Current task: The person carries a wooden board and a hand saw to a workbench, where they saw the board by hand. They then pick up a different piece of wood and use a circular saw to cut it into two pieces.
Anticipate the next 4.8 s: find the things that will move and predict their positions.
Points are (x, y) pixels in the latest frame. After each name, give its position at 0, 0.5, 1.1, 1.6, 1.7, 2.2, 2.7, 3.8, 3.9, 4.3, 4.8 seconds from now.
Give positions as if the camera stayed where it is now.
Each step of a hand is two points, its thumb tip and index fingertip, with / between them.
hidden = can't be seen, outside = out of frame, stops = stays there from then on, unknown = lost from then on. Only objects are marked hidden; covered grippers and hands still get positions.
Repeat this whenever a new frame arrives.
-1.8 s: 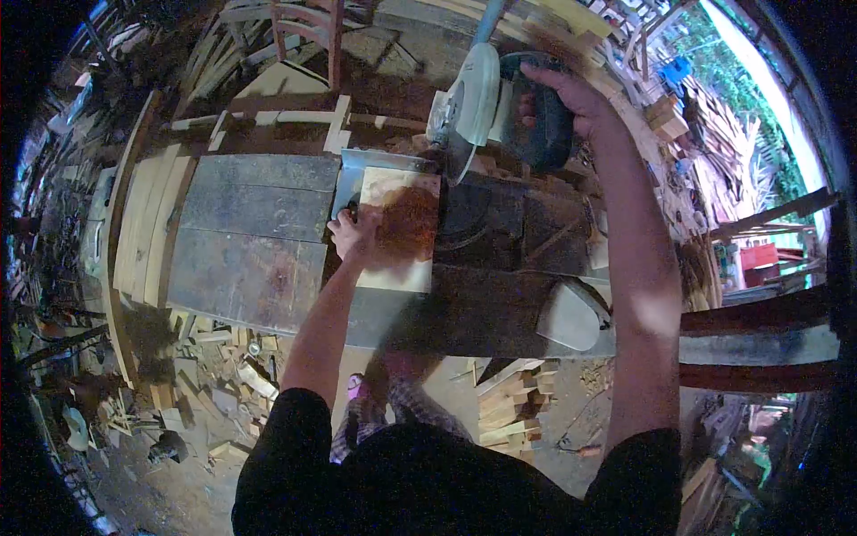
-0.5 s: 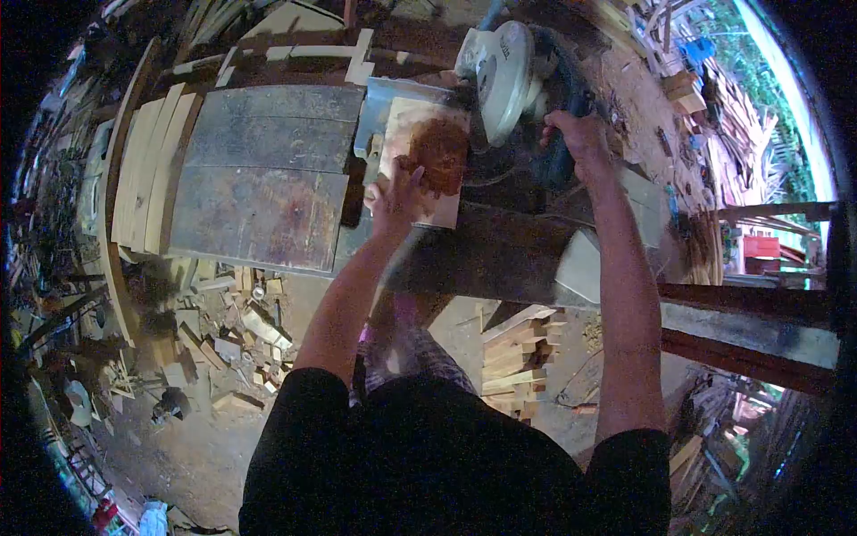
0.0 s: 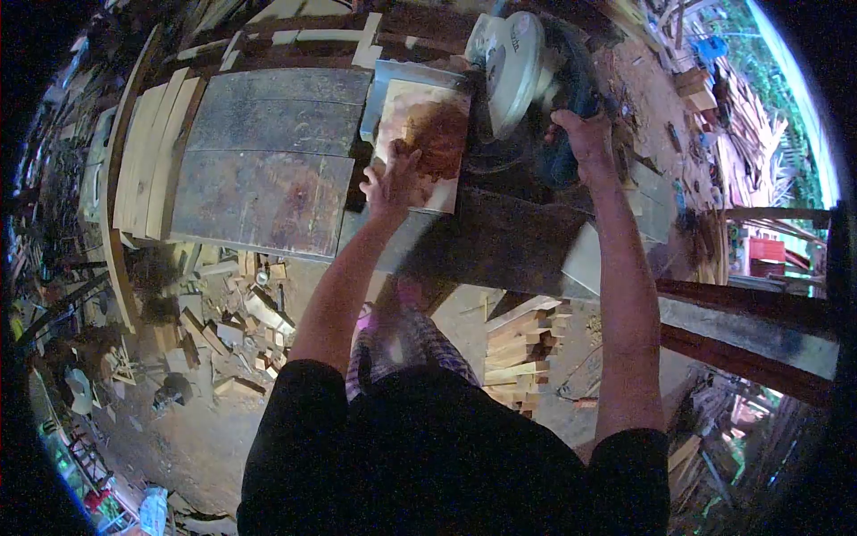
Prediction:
left hand: (409, 185)/(416, 150) (415, 188)/(422, 158) (428, 187)/(422, 158) (420, 189)/(423, 158) (419, 187)/(422, 156) (423, 191)/(421, 156) (426, 190)/(424, 154) (424, 181)/(427, 155) stops
right hand: (553, 114)/(556, 113) (551, 113)/(554, 110) (551, 112)/(554, 112) (550, 114)/(554, 114) (551, 115)/(553, 114) (545, 124)/(549, 120) (557, 101)/(556, 107) (608, 66)/(577, 84) (605, 73)/(574, 93) (596, 88)/(568, 90) (579, 104)/(560, 110)

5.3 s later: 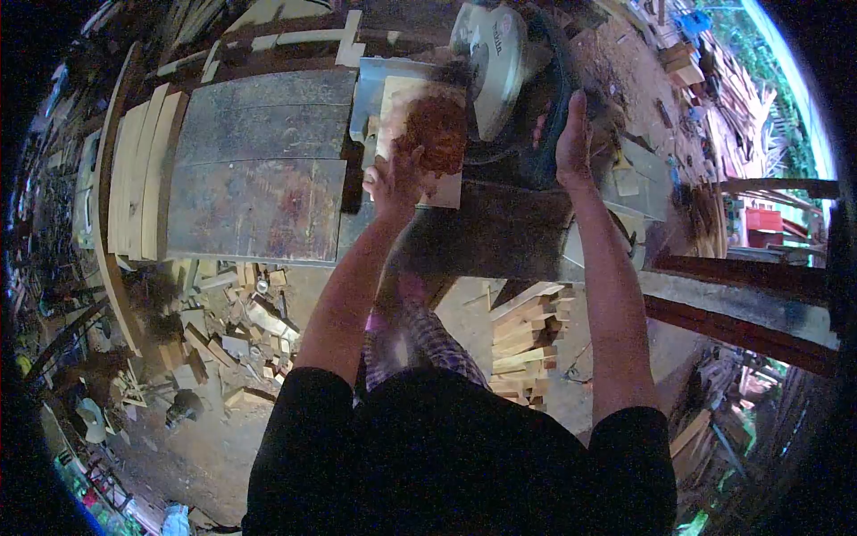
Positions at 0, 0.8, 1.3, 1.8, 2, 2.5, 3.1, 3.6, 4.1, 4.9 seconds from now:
pale wooden board with brown patch: (422, 141) (421, 142) (421, 141) (421, 141) (422, 141) (422, 142) (421, 143) (422, 141) (418, 141) (402, 178)
miter saw head with silver guard and teal handle: (517, 80) (515, 84) (515, 85) (513, 84) (513, 84) (511, 87) (507, 92) (507, 87) (513, 87) (536, 30)
left hand: (421, 178)/(417, 146) (418, 178)/(417, 147) (412, 180)/(419, 149) (414, 183)/(417, 148) (409, 182)/(415, 150) (407, 185)/(415, 148) (407, 188)/(419, 149) (404, 186)/(418, 151) (411, 181)/(416, 147) (379, 228)/(391, 198)
right hand: (572, 96)/(552, 95) (568, 105)/(542, 105) (564, 109)/(547, 110) (571, 109)/(541, 115) (561, 115)/(544, 113) (555, 124)/(550, 112) (548, 133)/(536, 131) (550, 131)/(534, 132) (549, 135)/(544, 124) (660, 54)/(650, 48)

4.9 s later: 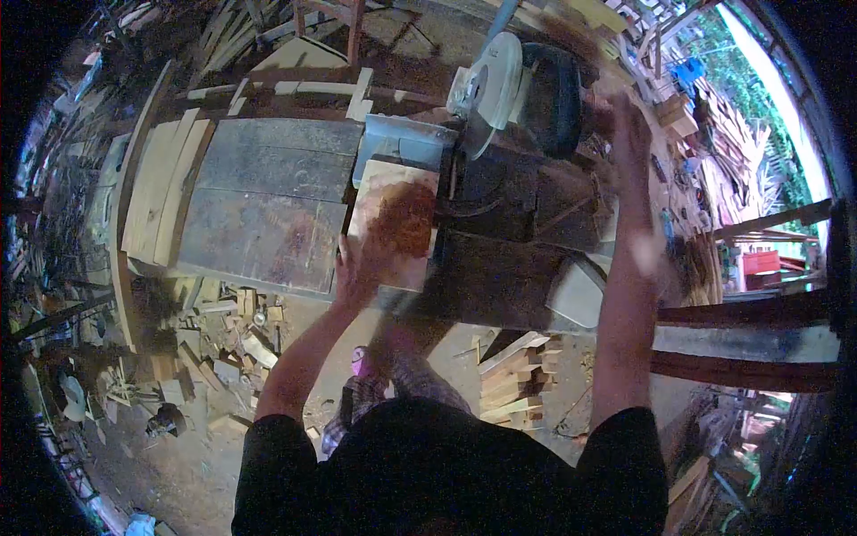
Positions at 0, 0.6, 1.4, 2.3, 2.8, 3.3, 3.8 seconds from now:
pale wooden board with brown patch: (394, 224) (349, 327) (369, 512) (317, 535) outside outside outside
left hand: (371, 267)/(383, 241) (281, 365)/(281, 341) (333, 498)/(324, 479) outside/(295, 524) outside outside outside
right hand: (612, 101)/(608, 97) (430, 331)/(444, 305) outside outside/(326, 531) (325, 527)/(323, 511) outside/(286, 535) outside

